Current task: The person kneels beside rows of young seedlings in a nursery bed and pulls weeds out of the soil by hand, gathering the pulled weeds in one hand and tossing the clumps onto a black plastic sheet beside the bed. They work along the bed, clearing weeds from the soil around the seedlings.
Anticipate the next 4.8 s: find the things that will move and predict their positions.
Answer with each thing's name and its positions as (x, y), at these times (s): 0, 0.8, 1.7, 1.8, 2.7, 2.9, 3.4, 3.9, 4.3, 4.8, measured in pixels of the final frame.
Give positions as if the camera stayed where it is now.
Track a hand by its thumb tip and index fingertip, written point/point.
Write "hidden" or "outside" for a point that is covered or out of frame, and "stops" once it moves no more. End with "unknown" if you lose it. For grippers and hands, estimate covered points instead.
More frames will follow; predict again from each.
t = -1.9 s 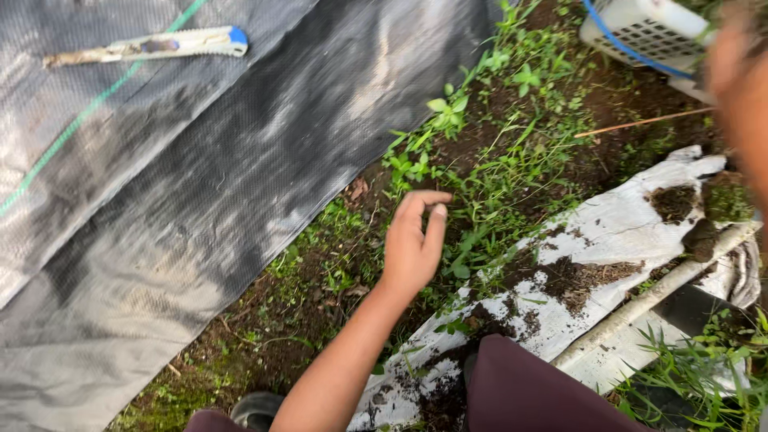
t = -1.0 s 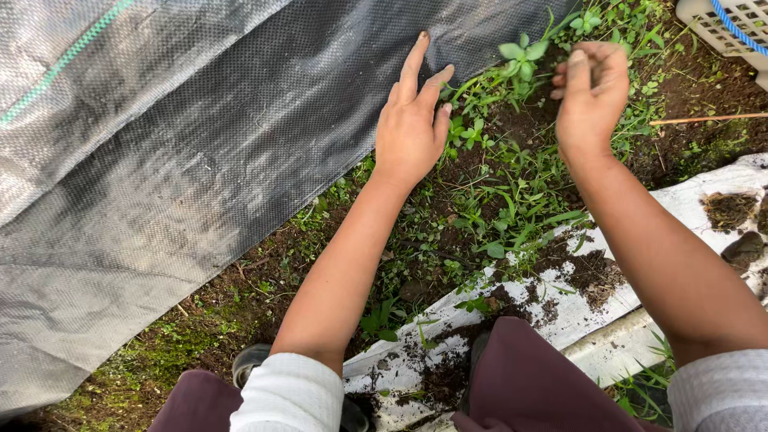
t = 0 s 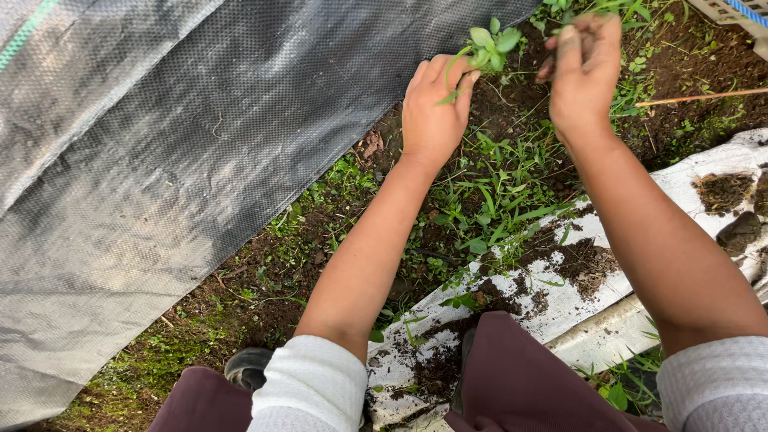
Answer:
broad-leaved weed sprig: (490, 48) (515, 28) (522, 50) (525, 53) hidden hidden hidden hidden hidden hidden
small bunch of leafy weeds: hidden (410, 83) (424, 139) (434, 142) (320, 169) (346, 173) (395, 175) (419, 184) (422, 178) (490, 176)
clump of grassy weeds: hidden hidden hidden hidden (469, 201) (473, 191) (505, 227) (501, 207) (568, 193) (511, 206)
left hand: (475, 75)/(470, 66) (421, 88)/(431, 91) (426, 158)/(408, 152) (426, 156)/(414, 150) (334, 183)/(334, 188) (357, 192)/(355, 196) (403, 197)/(397, 196) (426, 206)/(416, 204) (427, 199)/(417, 198) (479, 190)/(471, 178)
right hand: (564, 29)/(569, 23) (537, 32)/(535, 30) (512, 92)/(509, 86) (540, 100)/(538, 97) (470, 198)/(457, 194) (477, 192)/(468, 189) (507, 245)/(507, 208) (498, 212)/(496, 207) (578, 190)/(579, 187) (509, 231)/(498, 214)

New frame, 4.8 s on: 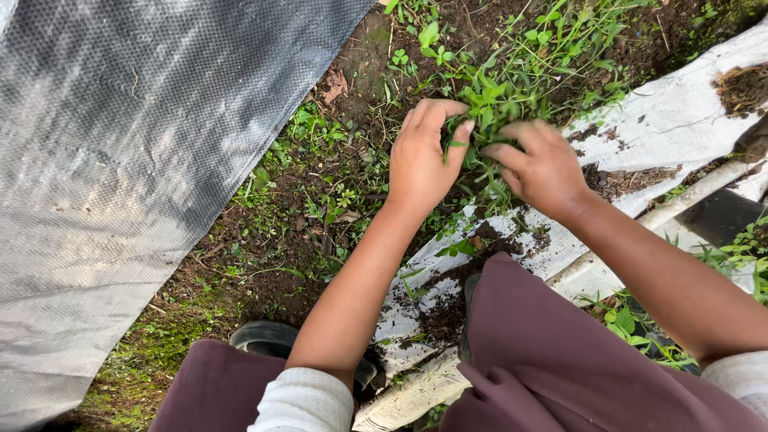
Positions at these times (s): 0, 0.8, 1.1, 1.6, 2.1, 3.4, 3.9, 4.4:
small bunch of leafy weeds: (478, 106) (474, 85) (433, 51) (357, 49) (395, 43) (377, 41) (398, 22) hidden
clump of grassy weeds: (504, 138) (570, 110) (657, 30) (485, 81) (575, 33) outside outside hidden
left hand: (467, 124)/(457, 111) (454, 108)/(452, 99) (433, 83)/(437, 78) (382, 72)/(384, 69) (410, 69)/(407, 74) (400, 64)/(400, 63) (424, 57)/(428, 54) (705, 115)/(728, 31)
right hand: (504, 167)/(490, 149) (550, 113)/(551, 114) (637, 32)/(640, 28) (492, 96)/(491, 79) (577, 27)/(595, 9) outside outside outside

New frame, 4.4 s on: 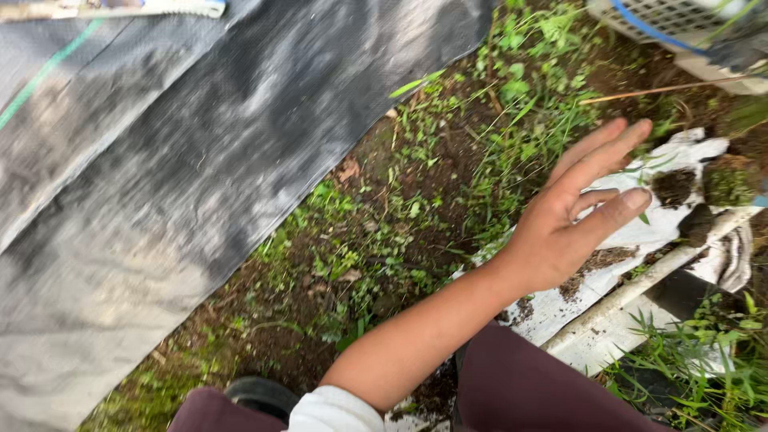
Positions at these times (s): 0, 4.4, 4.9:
clump of weeds with soil: hidden (314, 239) (357, 199)
right hand: (667, 124)/(694, 95) (318, 246)/(313, 234) (339, 190)/(340, 185)

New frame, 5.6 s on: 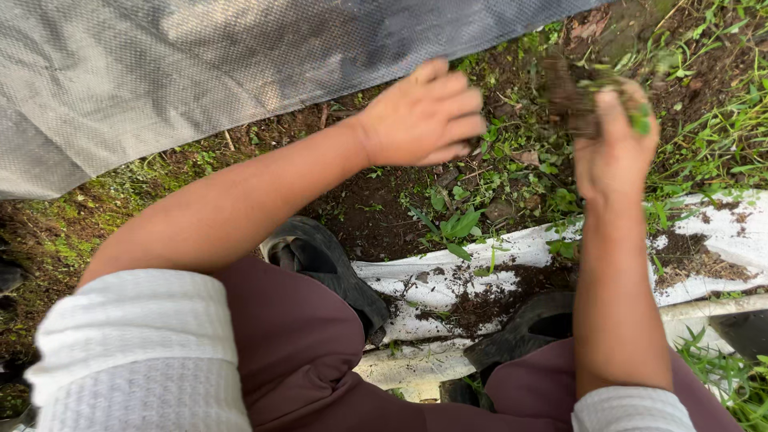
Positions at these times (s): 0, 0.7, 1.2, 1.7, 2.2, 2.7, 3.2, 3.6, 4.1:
black woven plastic sheet: (180, 66) (180, 66) (180, 66) (180, 66) (180, 66) (180, 66) (180, 66) (180, 66) outside
clump of weeds with soil: (600, 106) (526, 143) (562, 145) (610, 111) (586, 126) outside hidden hidden hidden
small handful of weeds and roots: hidden hidden (486, 192) (490, 76) (537, 69) outside hidden hidden hidden
left hand: (465, 150)/(470, 124) (451, 185)/(461, 165) (455, 217)/(485, 191) (504, 85)/(494, 48) (555, 69)/(550, 38) outside outside (620, 27)/outside outside
right hand: (602, 98)/(605, 92) (510, 149)/(517, 130) (539, 161)/(569, 131) (598, 115)/(609, 99) (562, 128)/(580, 107) outside unknown

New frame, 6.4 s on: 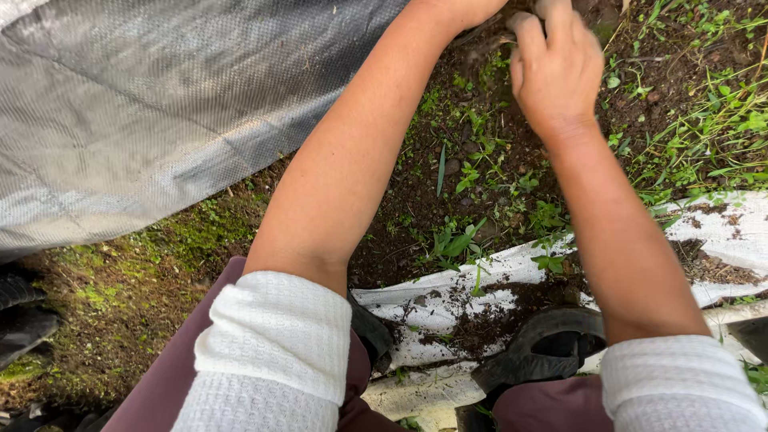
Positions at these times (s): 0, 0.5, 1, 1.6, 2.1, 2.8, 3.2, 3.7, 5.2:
bunch of weeds and twigs: hidden (439, 182) (495, 160) (540, 124) (603, 129) (511, 124) (531, 100) (562, 100) (436, 240)
round-leaved weed: (454, 242) (454, 242) (454, 242) (454, 242) (454, 242) (454, 242) (454, 242) (454, 242) (482, 134)
right hand: (530, 47)/(524, 30) (455, 184)/(453, 167) (494, 168)/(506, 143) (525, 133)/(526, 136) (587, 140)/(592, 137) (508, 133)/(520, 114) (511, 116)/(522, 105) (542, 119)/(547, 112) (446, 254)/(439, 229)

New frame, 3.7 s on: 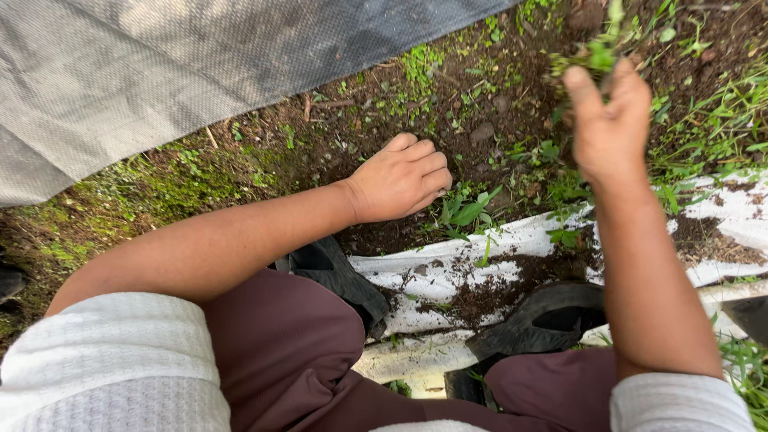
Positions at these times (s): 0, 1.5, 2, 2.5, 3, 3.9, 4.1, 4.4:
bunch of weeds and twigs: (598, 54) (439, 207) (463, 140) (438, 181) (649, 79) hidden hidden hidden
round-leaved weed: (466, 210) (511, 88) (497, 62) (494, 61) (561, 49) hidden hidden hidden
left hand: (440, 199)/(441, 185) (522, 98)/(515, 77) (505, 74)/(501, 45) (506, 74)/(502, 50) (568, 68)/(558, 50) outside outside outside
right hand: (572, 75)/(577, 67) (449, 221)/(445, 195) (456, 162)/(461, 155) (438, 205)/(434, 194) (610, 94)/(615, 68) outside outside outside

